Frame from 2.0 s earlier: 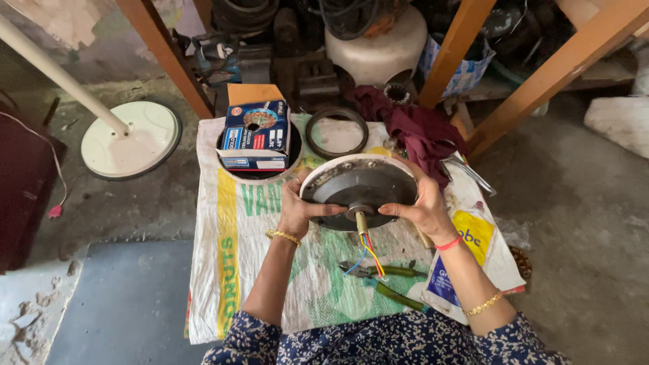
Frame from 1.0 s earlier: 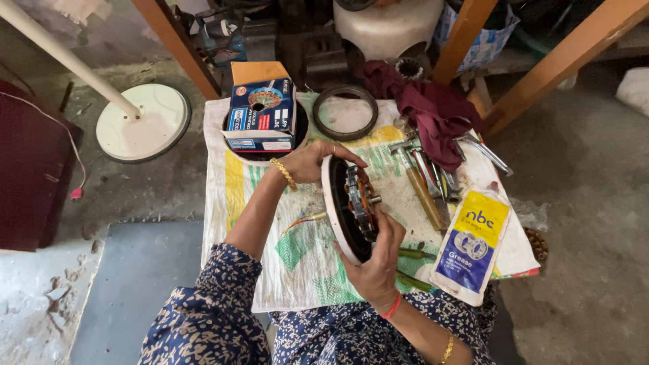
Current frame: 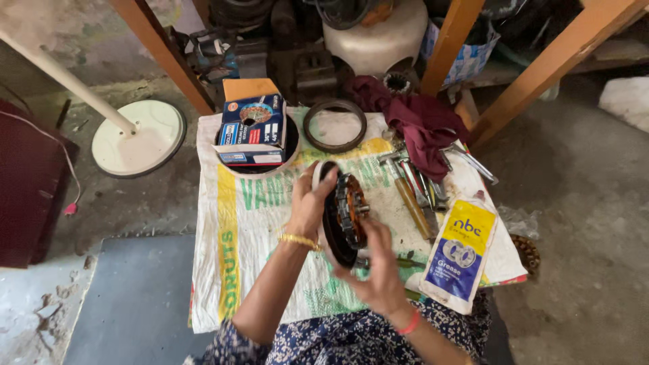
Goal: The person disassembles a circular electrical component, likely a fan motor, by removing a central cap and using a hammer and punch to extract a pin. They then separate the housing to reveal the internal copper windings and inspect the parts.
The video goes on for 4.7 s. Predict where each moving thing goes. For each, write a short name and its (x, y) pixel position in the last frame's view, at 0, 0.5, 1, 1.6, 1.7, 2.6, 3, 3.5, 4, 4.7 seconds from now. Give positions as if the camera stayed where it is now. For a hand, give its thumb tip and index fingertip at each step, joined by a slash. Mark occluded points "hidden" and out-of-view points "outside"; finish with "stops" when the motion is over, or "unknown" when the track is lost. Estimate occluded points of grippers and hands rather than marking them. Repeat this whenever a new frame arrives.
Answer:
round fan motor with wires: (341, 214) (352, 209) (354, 212) (354, 210) (352, 212) (354, 212) (356, 213) (358, 211) (366, 211) (359, 199)
left hand: (334, 172)/(331, 158) (347, 156)/(352, 150) (352, 160)/(349, 152) (350, 157)/(355, 154) (350, 156)/(355, 154) (356, 159)/(354, 154) (358, 156)/(357, 153) (358, 154)/(354, 151) (352, 149)/(342, 139) (275, 145)/(281, 131)
right hand: (331, 267)/(358, 218) (382, 218)/(377, 206) (376, 207)/(382, 221) (384, 206)/(389, 201) (377, 218)/(379, 203) (376, 211)/(380, 214) (384, 188)/(390, 218) (421, 192)/(403, 216) (351, 233)/(380, 182) (370, 227)/(372, 189)

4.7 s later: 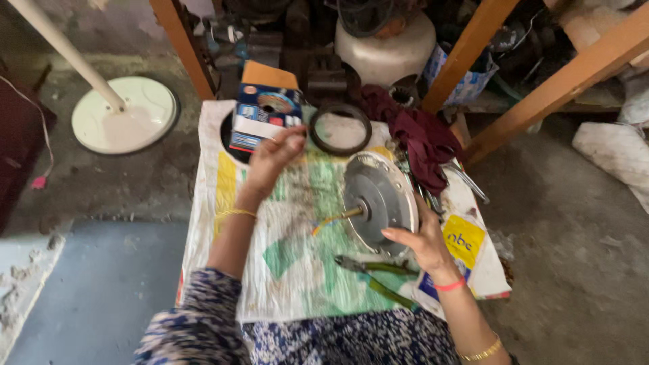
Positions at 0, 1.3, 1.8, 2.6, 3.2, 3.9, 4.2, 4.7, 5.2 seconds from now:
round fan motor with wires: (378, 204) (355, 206) (352, 207) (357, 208) stops
silver metal tube: (436, 203) (436, 203) (436, 203) (436, 203) (436, 203) (437, 207) (449, 210) (421, 223) (435, 211)
left hand: (301, 140)/(305, 127) (336, 179)/(332, 186) (329, 184)/(330, 193) (333, 201)/(329, 199) (334, 201)/(327, 206) (356, 231)/(361, 189) (365, 212)/(367, 198) (386, 202)/(385, 202) (387, 190)/(384, 184)
right hand: (388, 232)/(391, 195) (397, 192)/(378, 193) (387, 186)/(377, 186) (396, 216)/(387, 214) (405, 220)/(407, 217) (432, 217)/(448, 204) (466, 206)/(475, 196) (424, 198)/(429, 199) (438, 204)/(444, 194)

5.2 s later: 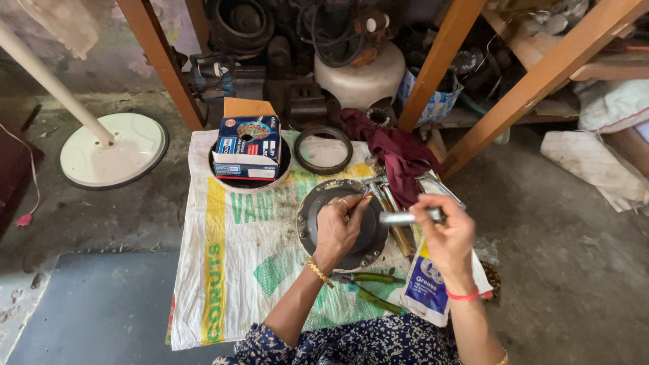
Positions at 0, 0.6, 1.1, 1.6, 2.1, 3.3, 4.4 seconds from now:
silver metal tube: (410, 217) (391, 208) (388, 195) (380, 198) (376, 203) (411, 183) (402, 190)
left hand: (366, 202)/(363, 197) (364, 204)/(360, 198) (365, 218)/(362, 214) (356, 222)/(354, 212) (357, 224)/(354, 221) (359, 204)/(362, 199) (359, 212)/(360, 204)
right hand: (412, 211)/(417, 201) (395, 213)/(409, 208) (391, 184)/(397, 170) (381, 191)/(387, 170) (382, 203)/(385, 169) (421, 173)/(428, 158) (388, 210)/(387, 181)

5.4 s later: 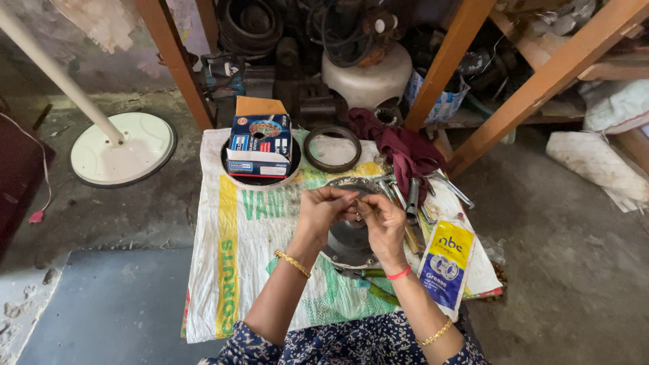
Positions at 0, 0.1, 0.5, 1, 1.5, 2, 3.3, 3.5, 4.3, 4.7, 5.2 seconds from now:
silver metal tube: (413, 197) (413, 197) (413, 197) (413, 195) (375, 183) (321, 188) (321, 188) (321, 188) (340, 192) (352, 192) (364, 198)
left hand: (350, 195)/(354, 194) (349, 195)/(353, 194) (356, 195)/(353, 197) (355, 192)/(354, 194) (356, 185)/(355, 166) (315, 183)/(321, 176) (321, 182)/(318, 180) (321, 182)/(317, 179) (346, 188)/(339, 189) (362, 192)/(353, 189) (371, 209)/(366, 197)
right hand: (359, 203)/(357, 201) (360, 201)/(357, 202) (360, 198)/(356, 204) (403, 203)/(416, 205) (382, 192)/(375, 181) (371, 212)/(375, 194) (352, 213)/(352, 204) (354, 214)/(352, 203) (359, 217)/(361, 207) (368, 219)/(369, 213) (364, 225)/(368, 213)

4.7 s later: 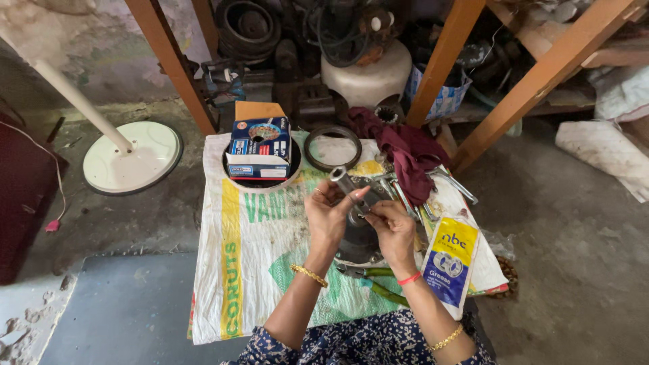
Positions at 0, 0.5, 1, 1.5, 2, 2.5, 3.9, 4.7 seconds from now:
silver metal tube: (351, 190) (363, 195) (369, 205) (365, 205) (359, 207) (356, 210) (361, 210) (364, 205)
left hand: (361, 190)/(352, 186) (371, 206)/(365, 194) (373, 216)/(367, 196) (368, 216)/(364, 196) (370, 219)/(363, 201) (368, 215)/(359, 199) (368, 221)/(356, 205) (372, 232)/(354, 192)
right hand: (368, 216)/(370, 211) (365, 223)/(369, 210) (367, 227)/(370, 215) (369, 227)/(368, 215) (379, 208)/(376, 182) (359, 205)/(365, 196) (367, 205)/(372, 200) (368, 197)/(374, 191)

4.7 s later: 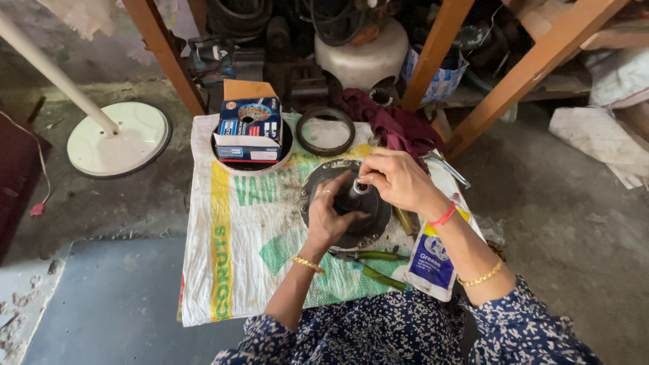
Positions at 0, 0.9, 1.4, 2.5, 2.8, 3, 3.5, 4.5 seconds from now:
silver metal tube: (358, 189) (357, 190) (351, 174) (357, 179) stops
left hand: (365, 216)/(348, 175) (359, 200)/(350, 184) (352, 193)/(342, 180) (360, 188)/(347, 177) (358, 189)/(346, 177) stops
right hand: (362, 180)/(368, 174) (363, 179)/(365, 175) (356, 165)/(357, 162) (367, 171)/(361, 168) (362, 174)/(367, 167) (363, 171)/(363, 166) (365, 172)/(358, 169) (357, 186)/(361, 173)

